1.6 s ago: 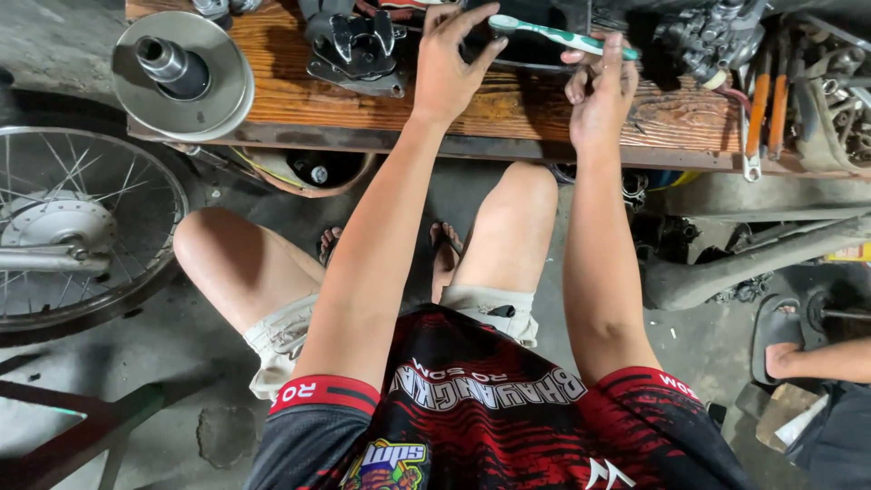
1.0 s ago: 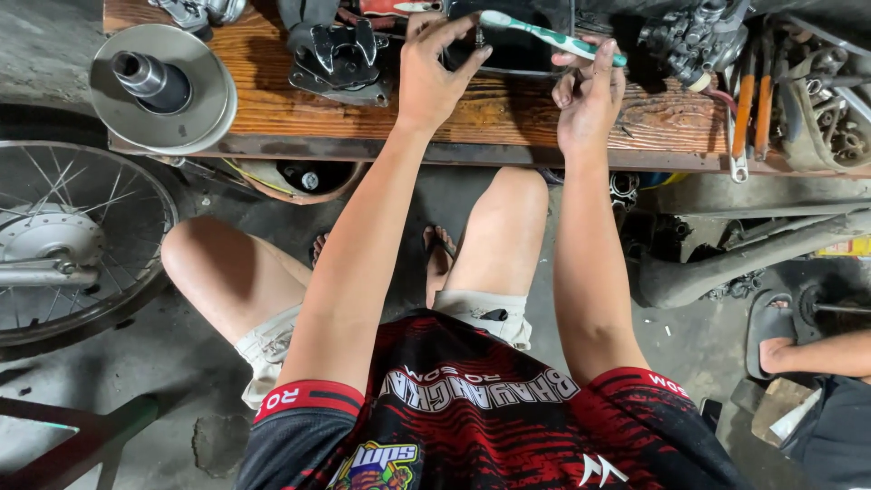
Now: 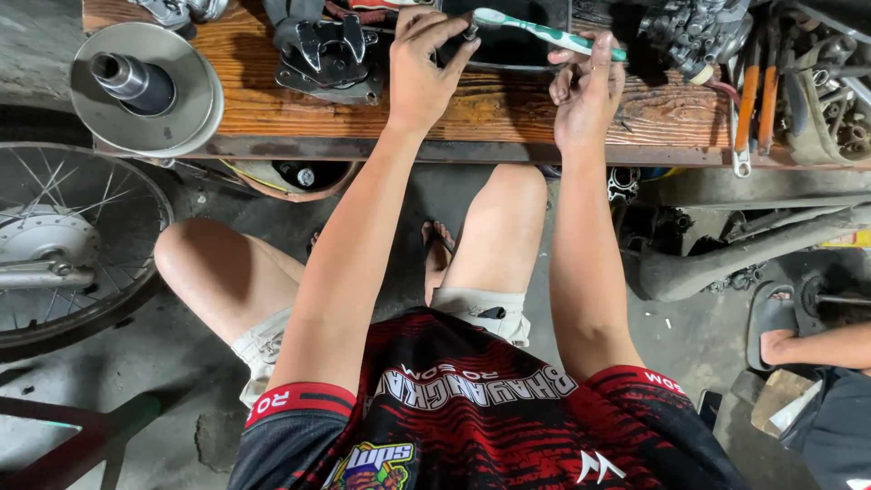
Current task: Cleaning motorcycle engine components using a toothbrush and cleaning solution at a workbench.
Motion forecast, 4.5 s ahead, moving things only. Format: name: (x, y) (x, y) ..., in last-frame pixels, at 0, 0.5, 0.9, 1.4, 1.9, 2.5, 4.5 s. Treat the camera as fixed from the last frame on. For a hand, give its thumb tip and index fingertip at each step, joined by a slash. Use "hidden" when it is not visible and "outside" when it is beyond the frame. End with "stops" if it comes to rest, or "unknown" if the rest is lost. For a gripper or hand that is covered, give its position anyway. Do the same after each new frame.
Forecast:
right hand: (608, 43)/(582, 34) (596, 44)/(575, 41) (614, 44)/(585, 36) (614, 43)/(589, 35) (622, 44)/(598, 34) (611, 44)/(587, 36) (587, 38)/(599, 21)

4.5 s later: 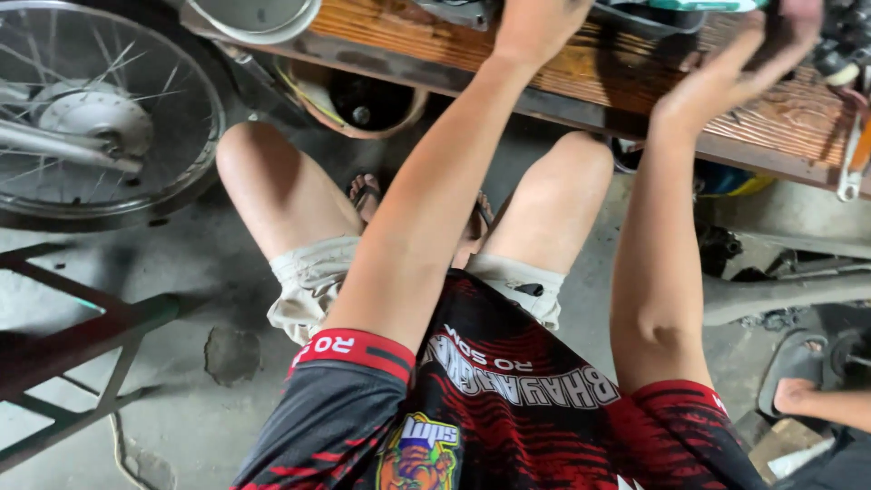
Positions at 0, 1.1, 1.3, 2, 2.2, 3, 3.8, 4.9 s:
small metal bolt: hidden hidden hidden outside outside (619, 35) (601, 21) (590, 47)
dark gray cloth: hidden hidden hidden outside (582, 48) (593, 89) (589, 80) (549, 98)
right hand: (753, 20)/(779, 2) outside outside outside (619, 7)/outside (604, 73)/(631, 38) (592, 65)/(611, 35) (584, 63)/(595, 40)

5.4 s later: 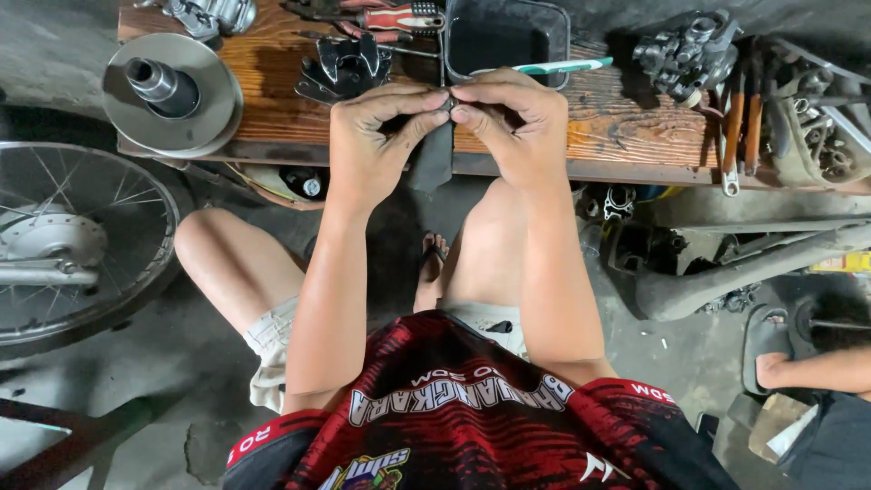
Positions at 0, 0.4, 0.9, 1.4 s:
small metal bolt: (450, 102) (461, 98) (462, 96) (486, 73)
dark gray cloth: (431, 150) (444, 146) (450, 144) (446, 119)
left hand: (445, 119)/(443, 97) (454, 110)/(453, 89) (455, 104)/(454, 84) (434, 85)/(433, 56)
right hand: (453, 116)/(459, 92) (460, 113)/(468, 91) (462, 108)/(471, 89) (488, 88)/(495, 73)

